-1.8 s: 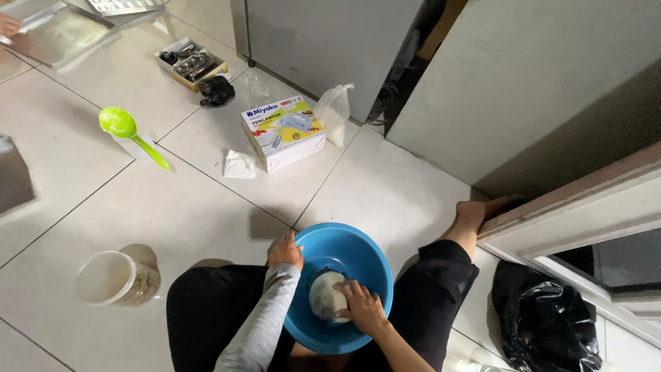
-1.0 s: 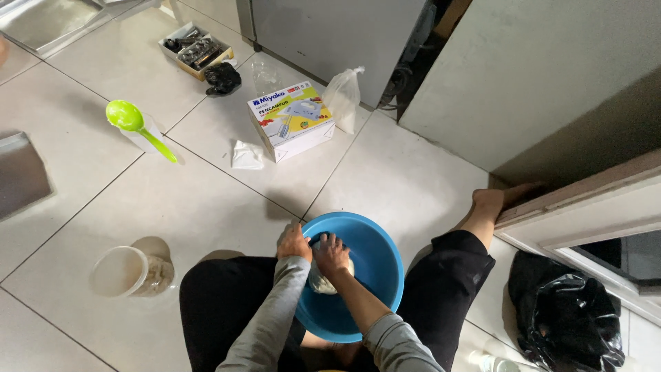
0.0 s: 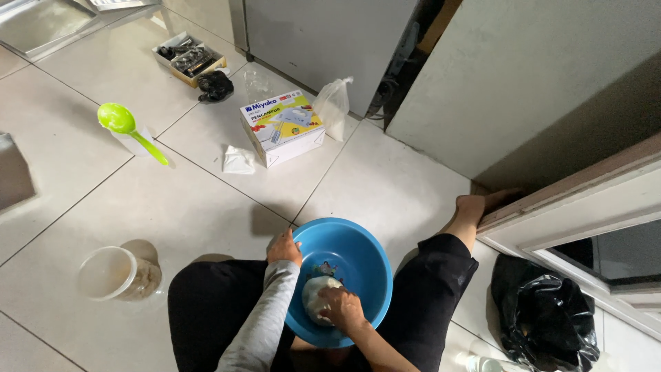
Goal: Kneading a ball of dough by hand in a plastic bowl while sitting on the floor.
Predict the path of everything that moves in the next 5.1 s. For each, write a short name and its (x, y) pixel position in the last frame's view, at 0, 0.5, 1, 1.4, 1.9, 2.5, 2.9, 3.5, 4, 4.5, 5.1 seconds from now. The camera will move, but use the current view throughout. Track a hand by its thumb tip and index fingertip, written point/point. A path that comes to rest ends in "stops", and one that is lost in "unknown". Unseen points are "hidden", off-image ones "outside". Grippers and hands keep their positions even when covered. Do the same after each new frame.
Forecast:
ball of white dough: (323, 300) (321, 291) (319, 278) (318, 285) (323, 307) (321, 300) (321, 287) (323, 277) (324, 293) (328, 298) (331, 301)
right hand: (323, 312)/(319, 292) (313, 277)/(317, 269) (310, 252)/(318, 243) (316, 255)/(324, 258) (315, 306)/(326, 299) (317, 299)/(320, 288) (315, 269)/(322, 261) (329, 249)/(328, 231) (314, 277)/(314, 262) (331, 306)/(322, 301) (323, 310)/(326, 304)

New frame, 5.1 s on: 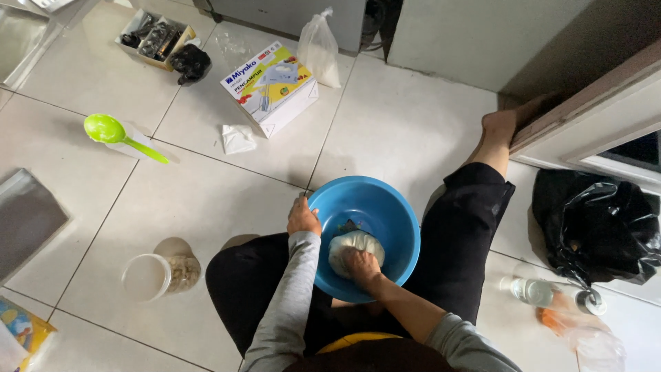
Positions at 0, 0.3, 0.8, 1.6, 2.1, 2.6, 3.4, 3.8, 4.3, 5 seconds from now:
ball of white dough: (355, 254) (355, 245) (350, 237) (351, 244) (356, 243) (365, 243) (360, 245) (358, 243) (356, 241) (353, 242)
right hand: (350, 264)/(351, 258) (340, 237)/(348, 236) (342, 222)/(341, 219) (353, 247)/(350, 245) (328, 217)/(344, 214) (336, 261)/(345, 261) (361, 251)/(356, 239) (336, 234)/(338, 235) (355, 255)/(344, 254) (346, 225)/(366, 219)

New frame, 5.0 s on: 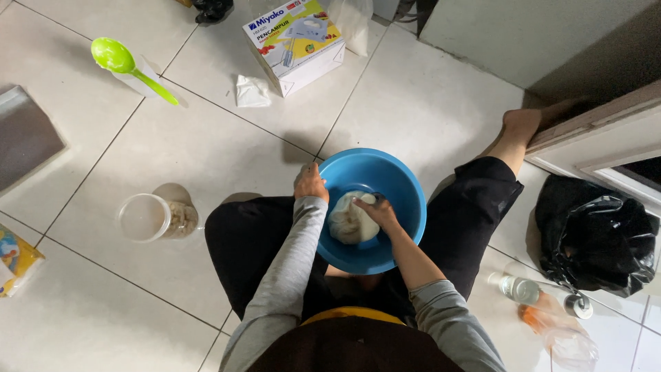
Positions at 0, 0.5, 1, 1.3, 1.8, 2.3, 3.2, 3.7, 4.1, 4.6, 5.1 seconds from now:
ball of white dough: (353, 218) (347, 226) (351, 230) (357, 234) (362, 205) (359, 212) (350, 206) (351, 213) (354, 233) (368, 205) (355, 209)
left hand: (323, 179)/(313, 165) (322, 179)/(312, 164) (323, 177)/(315, 163) (321, 177)/(314, 162) (320, 176)/(312, 164) (328, 172)/(310, 173) (340, 165)/(320, 162) (327, 173)/(316, 160) stops
right hand: (351, 200)/(369, 198) (349, 228)/(358, 217) (361, 235)/(358, 218) (377, 240)/(369, 216) (373, 181)/(365, 198) (353, 214)/(370, 191) (329, 197)/(336, 189) (337, 190)/(341, 192) (353, 225)/(355, 227) (406, 195)/(392, 195) (351, 213)/(350, 201)

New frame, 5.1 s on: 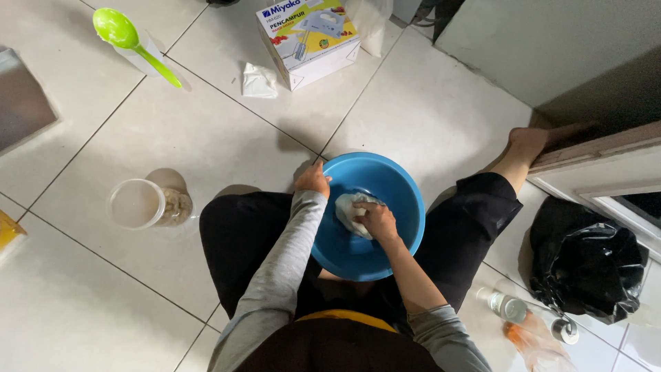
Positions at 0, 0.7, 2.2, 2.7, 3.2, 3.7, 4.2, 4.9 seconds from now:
ball of white dough: (358, 215) (355, 204) (351, 210) (342, 230) (356, 236) (351, 219) (345, 220) (343, 222)
right hand: (354, 218)/(354, 206) (340, 198)/(345, 187) (351, 184)/(362, 193) (327, 246)/(334, 243) (363, 241)/(368, 231) (360, 205)/(363, 197) (358, 207)/(367, 190) (329, 192)/(337, 193)

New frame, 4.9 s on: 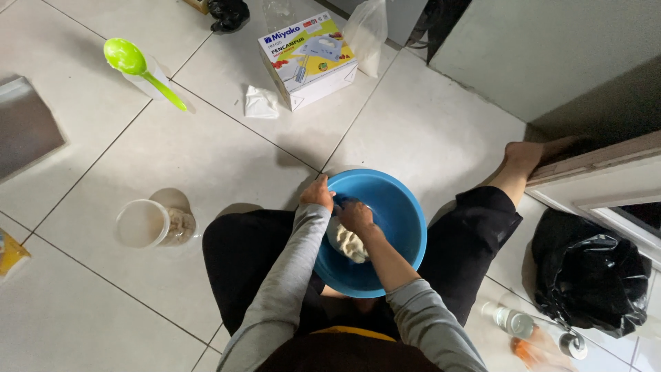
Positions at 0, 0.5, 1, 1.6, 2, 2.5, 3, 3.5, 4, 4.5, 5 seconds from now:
ball of white dough: (349, 238) (369, 244) (383, 246) (358, 237) (358, 237) (360, 241) (361, 236) (349, 249) (360, 253) (354, 244) (349, 225)
right hand: (335, 208)/(343, 209) (341, 258)/(348, 255) (399, 261)/(397, 247) (354, 221)/(348, 221) (346, 212)/(343, 215) (362, 239)/(352, 230) (379, 209)/(380, 212) (325, 238)/(330, 238) (363, 263)/(370, 258) (361, 234)/(364, 232) (350, 202)/(348, 200)

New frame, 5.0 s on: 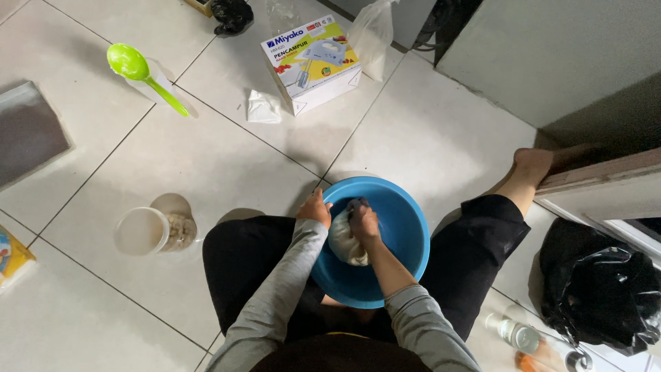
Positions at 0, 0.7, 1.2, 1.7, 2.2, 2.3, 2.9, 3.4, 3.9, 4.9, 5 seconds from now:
ball of white dough: (350, 237) (355, 244) (353, 245) (345, 261) (360, 270) (360, 272) (361, 261) (355, 248) (355, 247) (368, 265) (364, 264)
right hand: (351, 213)/(349, 210) (385, 231)/(381, 224) (359, 203)/(355, 217) (333, 250)/(341, 251) (327, 258)/(343, 260) (327, 272)/(343, 259) (334, 267)/(340, 251) (336, 221)/(342, 228) (332, 215)/(349, 217) (369, 279)/(384, 245) (360, 277)/(375, 231)

